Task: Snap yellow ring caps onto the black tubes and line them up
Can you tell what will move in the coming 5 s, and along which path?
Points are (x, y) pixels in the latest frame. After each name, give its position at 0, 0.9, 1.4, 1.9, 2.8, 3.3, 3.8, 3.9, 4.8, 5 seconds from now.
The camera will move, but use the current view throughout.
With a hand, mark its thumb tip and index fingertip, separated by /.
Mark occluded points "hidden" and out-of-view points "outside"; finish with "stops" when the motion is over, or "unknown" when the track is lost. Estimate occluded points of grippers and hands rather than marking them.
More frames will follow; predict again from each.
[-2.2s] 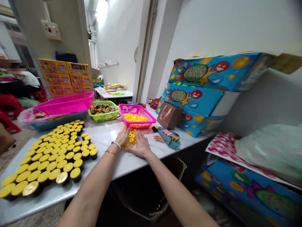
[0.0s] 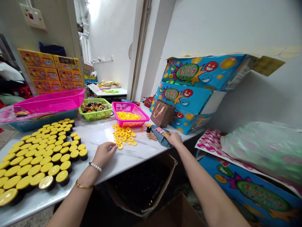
stack of colourful sleeve labels: (151, 136) (151, 136) (151, 137) (151, 139) (152, 139) (151, 136) (105, 157) (102, 158) (106, 157) (106, 157)
left hand: (116, 146)/(117, 146) (116, 145)/(117, 145) (115, 145)/(116, 146) (116, 146)/(117, 145) (116, 147)/(117, 146) (116, 146)/(116, 144) (102, 169)/(102, 159) (99, 172)/(100, 162) (105, 176)/(106, 163) (101, 179)/(104, 168)
right hand: (163, 134)/(168, 135) (167, 131)/(169, 130) (149, 137)/(153, 138) (150, 140)/(155, 138) (150, 140)/(155, 139) (149, 138)/(151, 134) (103, 158)/(101, 149) (101, 157)/(99, 149) (94, 122)/(95, 116) (95, 128)/(95, 119)

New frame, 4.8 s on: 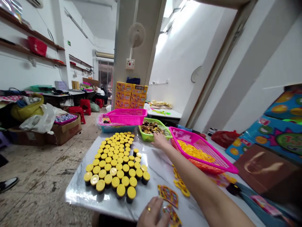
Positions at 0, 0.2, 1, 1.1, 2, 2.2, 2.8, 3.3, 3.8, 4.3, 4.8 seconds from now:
colourful sleeve label: (172, 216) (172, 221) (169, 215) (169, 218) outside outside outside outside outside outside outside
left hand: (165, 226)/(171, 210) outside/(170, 216) outside outside outside outside outside outside outside outside outside
right hand: (151, 143)/(153, 137) (153, 150)/(153, 141) (168, 213)/(171, 220) (167, 210)/(170, 213) outside outside outside outside outside outside outside/(136, 210)

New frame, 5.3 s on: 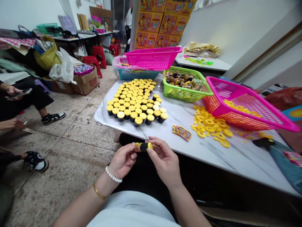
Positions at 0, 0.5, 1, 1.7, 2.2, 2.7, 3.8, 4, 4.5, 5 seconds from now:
colourful sleeve label: (137, 148) (136, 152) (138, 154) (138, 153) (142, 156) (141, 160) (149, 176) (144, 169) (146, 170) (149, 177)
black tube with yellow cap: (145, 147) (142, 153) (141, 154) (140, 154) (144, 157) (143, 161) (153, 178) (148, 172) (149, 172) (151, 179)
left hand: (137, 145)/(137, 145) (135, 148)/(135, 147) (140, 153)/(138, 149) (146, 155)/(144, 155) (146, 153)/(144, 154) (143, 157)/(143, 153) (156, 173)/(156, 174) (151, 166)/(146, 163) (150, 164)/(147, 167) (151, 171)/(150, 177)
right hand: (149, 149)/(149, 144) (143, 157)/(146, 151) (145, 158)/(144, 148) (145, 155)/(144, 153) (146, 164)/(147, 154) (144, 166)/(145, 157) (159, 174)/(154, 177) (152, 177)/(148, 170) (149, 178)/(150, 168) (154, 182)/(155, 175)

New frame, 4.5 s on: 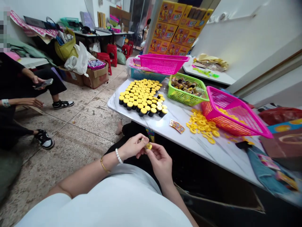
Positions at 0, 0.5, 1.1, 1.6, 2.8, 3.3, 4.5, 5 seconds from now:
colourful sleeve label: (146, 144) (148, 147) (147, 149) (199, 81) hidden hidden hidden hidden
black tube with yellow cap: (148, 146) (149, 148) (147, 149) (199, 81) hidden hidden hidden hidden
colourful sleeve label: hidden hidden hidden hidden (143, 138) (143, 136) (135, 120) (138, 122)
black tube with yellow cap: hidden hidden hidden hidden hidden hidden (146, 114) (146, 120)
left hand: (150, 138)/(147, 144) (151, 140)/(148, 149) (146, 136)/(148, 149) (146, 141)/(147, 147) (145, 132)/(140, 135) (140, 130)/(139, 131) (134, 119)/(131, 122) (137, 122)/(134, 124)
right hand: (147, 150)/(149, 144) (151, 151)/(152, 147) (145, 152)/(144, 141) (194, 79)/(193, 79) (145, 136)/(144, 144) (146, 135)/(143, 142) (144, 114)/(148, 111) (148, 121)/(150, 117)

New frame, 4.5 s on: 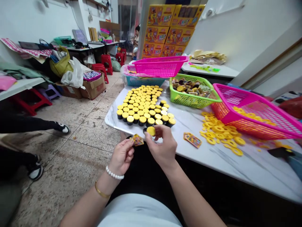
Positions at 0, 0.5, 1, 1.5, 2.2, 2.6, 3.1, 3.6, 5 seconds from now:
colourful sleeve label: (137, 140) (141, 143) (140, 146) (141, 147) (141, 149) (143, 149) (143, 153) (144, 153) (148, 160)
black tube with yellow cap: (151, 132) (151, 141) (150, 146) (151, 147) (149, 149) (152, 149) (151, 154) (147, 155) (150, 162)
left hand: (136, 140)/(134, 142) (140, 144)/(137, 145) (140, 145)/(137, 146) (141, 144)/(139, 146) (140, 145)/(138, 147) (139, 147)/(137, 149) (145, 153)/(145, 148) (153, 159)/(151, 153) (154, 162)/(153, 159)
right hand: (147, 132)/(152, 127) (154, 142)/(156, 136) (153, 147)/(155, 142) (153, 148)/(155, 144) (150, 150)/(153, 146) (155, 152)/(157, 146) (154, 158)/(155, 150) (151, 160)/(151, 153) (154, 159)/(153, 164)

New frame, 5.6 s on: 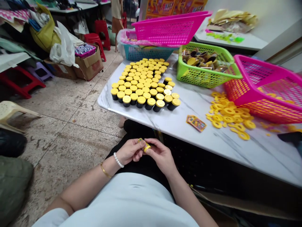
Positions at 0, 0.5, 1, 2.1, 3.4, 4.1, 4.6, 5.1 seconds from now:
colourful sleeve label: (143, 144) (144, 148) (194, 105) hidden hidden hidden hidden hidden
black tube with yellow cap: (145, 146) (146, 150) (195, 106) hidden hidden hidden hidden hidden
colourful sleeve label: hidden hidden hidden (153, 141) (141, 140) (144, 129) stops
left hand: (146, 140)/(144, 148) (146, 141)/(145, 149) (155, 145)/(158, 148) (153, 138)/(150, 141) (141, 139)/(141, 141) (142, 130)/(141, 129) (144, 129)/(144, 130) (144, 129)/(144, 129)
right hand: (146, 148)/(145, 142) (149, 147)/(148, 145) (194, 106)/(193, 102) (154, 143)/(155, 135) (147, 139)/(146, 144) (162, 128)/(160, 119) (165, 130)/(165, 123) (156, 133)/(160, 128)

